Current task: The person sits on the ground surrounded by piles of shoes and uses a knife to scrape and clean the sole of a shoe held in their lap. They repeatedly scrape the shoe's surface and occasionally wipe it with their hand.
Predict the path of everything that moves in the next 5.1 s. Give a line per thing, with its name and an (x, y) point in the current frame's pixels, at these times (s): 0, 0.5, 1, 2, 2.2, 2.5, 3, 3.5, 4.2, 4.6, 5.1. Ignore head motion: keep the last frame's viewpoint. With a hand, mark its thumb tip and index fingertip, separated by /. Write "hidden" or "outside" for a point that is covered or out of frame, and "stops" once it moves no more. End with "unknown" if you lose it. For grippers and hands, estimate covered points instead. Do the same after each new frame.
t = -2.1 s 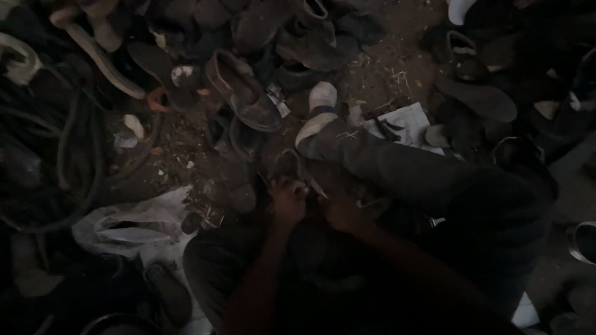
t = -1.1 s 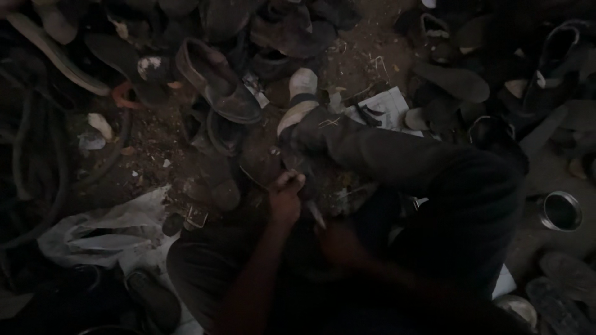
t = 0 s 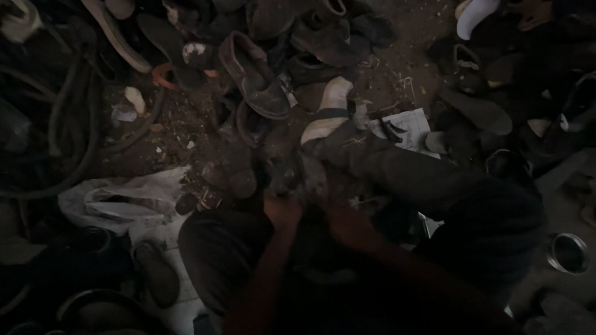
knife: (335, 217) (342, 233) (320, 201) (333, 172) (346, 173) (326, 177) (334, 169) (332, 181) (328, 193) (324, 195) (319, 197)
worn brown shoe: (289, 172) (265, 208) (292, 173) (299, 182) hidden hidden hidden hidden hidden hidden hidden
dusty black shoe: (235, 172) (235, 172) (235, 172) (235, 172) (235, 172) (235, 172) (267, 169) (271, 169) (307, 178) (310, 171) (307, 172)
left hand: (295, 189)/(279, 184) (277, 223)/(262, 216) (292, 184)/(282, 185) (310, 197)/(306, 194) (269, 218)/(269, 211) (221, 197)/(197, 187) (272, 198)/(247, 175) (269, 193)/(258, 191) (293, 198)/(292, 186) (299, 193)/(299, 183) (298, 190)/(297, 184)
right hand: (330, 219)/(326, 207) (352, 243)/(342, 231) (333, 220)/(326, 209) (341, 196)/(341, 183) (350, 196)/(351, 183) (336, 206)/(334, 192) (341, 194)/(342, 182) (342, 208)/(343, 192) (349, 222)/(349, 215) (327, 208)/(330, 207) (327, 218)/(327, 208)

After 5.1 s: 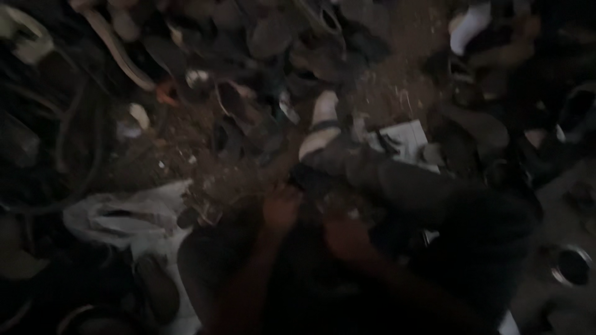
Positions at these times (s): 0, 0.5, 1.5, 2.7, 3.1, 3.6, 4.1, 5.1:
knife: (320, 208) (315, 210) (313, 212) (340, 214) (340, 214) (340, 214) (328, 196) (321, 212)
dusty black shoe: (307, 184) (306, 185) (324, 189) (333, 169) (343, 172) (343, 185) (319, 196) (311, 185)
left hand: (299, 201)/(298, 196) (299, 199)/(297, 193) (311, 189)/(308, 188) (344, 171)/(336, 169) (344, 160)/(344, 164) (331, 196)/(332, 189) (317, 183)/(313, 180) (303, 171)/(299, 178)
right hand: (328, 230)/(328, 219) (328, 232)/(327, 222) (312, 217)/(313, 215) (334, 219)/(334, 213) (326, 220)/(327, 216) (337, 233)/(339, 229) (329, 205)/(329, 202) (326, 231)/(328, 228)

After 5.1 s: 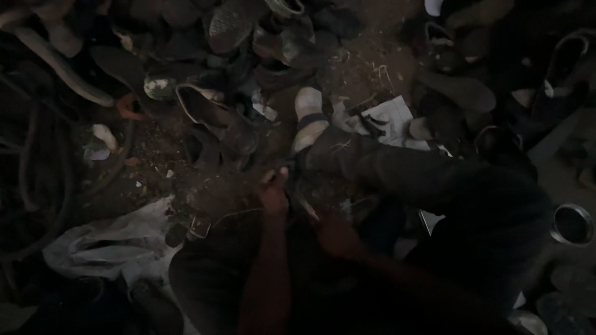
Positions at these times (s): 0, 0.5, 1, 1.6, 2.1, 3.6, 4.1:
knife: (309, 209) (316, 203) (321, 200) (310, 206) (305, 206) (312, 246) hidden
dusty black shoe: (294, 184) (299, 190) (282, 181) (277, 178) (270, 178) (266, 193) (272, 189)
left hand: (284, 172)/(281, 179) (284, 166)/(280, 178) (293, 185)/(282, 181) (282, 181)/(278, 188) (267, 177)/(273, 176) (261, 185)/(226, 173) (272, 190)/(262, 179)
right hand: (317, 229)/(319, 225) (324, 225)/(327, 225) (330, 213)/(329, 206) (319, 215)/(319, 214) (320, 233)/(317, 223) (317, 260)/(315, 247) (290, 195)/(282, 185)

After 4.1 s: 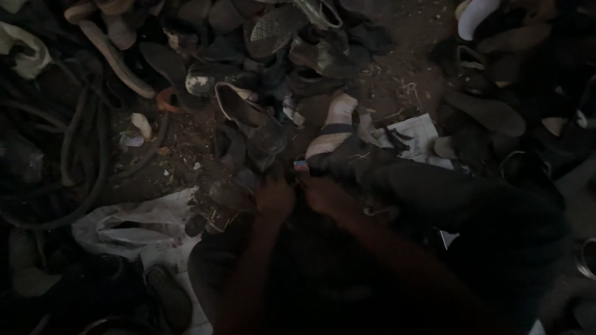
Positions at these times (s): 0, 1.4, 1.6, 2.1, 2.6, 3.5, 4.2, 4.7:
knife: hidden (341, 210) (340, 220) (342, 215) (349, 223) (327, 208) (330, 182) (327, 221)
dusty black shoe: (291, 184) (298, 204) (309, 198) (300, 194) hidden hidden hidden hidden
dark loafer with pale rim: (250, 118) (250, 118) (250, 118) (250, 118) (250, 118) (250, 118) (275, 199) (284, 186)
left hand: (290, 185)/(281, 174) (296, 204)/(284, 190) (319, 199)/(303, 170) (282, 194)/(274, 199) (422, 125)/(436, 100) (229, 173)/(220, 158) (282, 209)/(278, 203) (294, 199)/(291, 190)
right hand: (307, 191)/(301, 181) (350, 234)/(344, 220) (351, 230)/(344, 218) (352, 237)/(346, 227) (352, 236)/(345, 222) (334, 219)/(330, 204) (343, 209)/(343, 193) (341, 246)/(342, 228)

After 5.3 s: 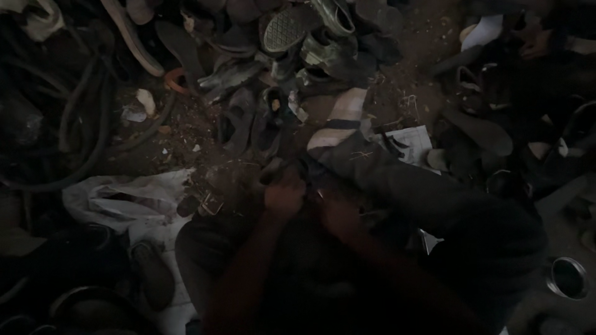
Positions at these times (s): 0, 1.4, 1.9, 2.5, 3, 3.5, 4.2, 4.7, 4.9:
knife: (319, 193) (314, 197) (307, 204) (304, 235) (319, 215) (328, 218) (324, 213) (322, 209) (340, 205)
dark loafer with pale rim: (291, 175) (299, 178) (307, 177) (314, 192) (313, 188) (321, 175) (316, 174) (326, 174) (330, 173)
left hand: (300, 193)/(300, 184) (312, 186)/(304, 179) (314, 186)/(307, 183) (326, 193)/(313, 187) (317, 192)/(309, 193) (325, 182)/(314, 182) (307, 167)/(301, 159) (316, 197)/(325, 187) (334, 198)/(337, 190)
right hand: (321, 208)/(323, 198) (318, 217)/(316, 208) (312, 223)/(309, 219) (311, 245)/(309, 245) (316, 232)/(317, 229) (328, 228)/(325, 217) (302, 225)/(303, 225) (321, 225)/(322, 230) (338, 216)/(339, 214)

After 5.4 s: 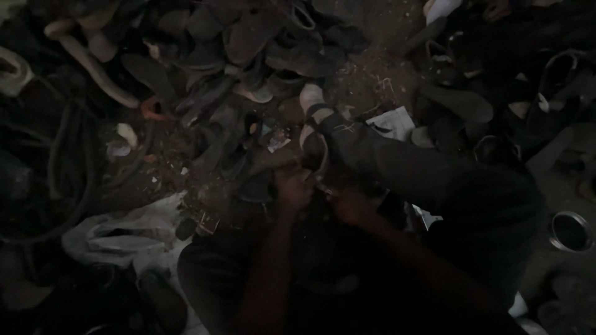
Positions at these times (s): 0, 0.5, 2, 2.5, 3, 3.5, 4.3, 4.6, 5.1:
knife: (322, 187) (309, 182) (307, 190) (300, 190) (304, 203) (302, 200) (297, 197) (292, 194) (288, 198)
dark loafer with pale rim: (300, 167) (275, 164) (269, 167) (265, 169) (270, 168) (263, 177) (257, 178) stops
left hand: (314, 181)/(309, 175) (294, 173)/(286, 166) (287, 171)/(283, 177) (279, 167)/(278, 175) (289, 200)/(280, 184) (297, 198)/(280, 187) (272, 191)/(267, 185) (270, 197)/(270, 190) (269, 196)/(265, 195)
right hand: (332, 203)/(331, 199) (317, 199)/(318, 196) (314, 206)/(318, 208) (308, 202)/(306, 195) (311, 207)/(306, 198) (304, 212)/(303, 207) (302, 209)/(302, 207) (303, 216)/(302, 215) (297, 210)/(296, 214)

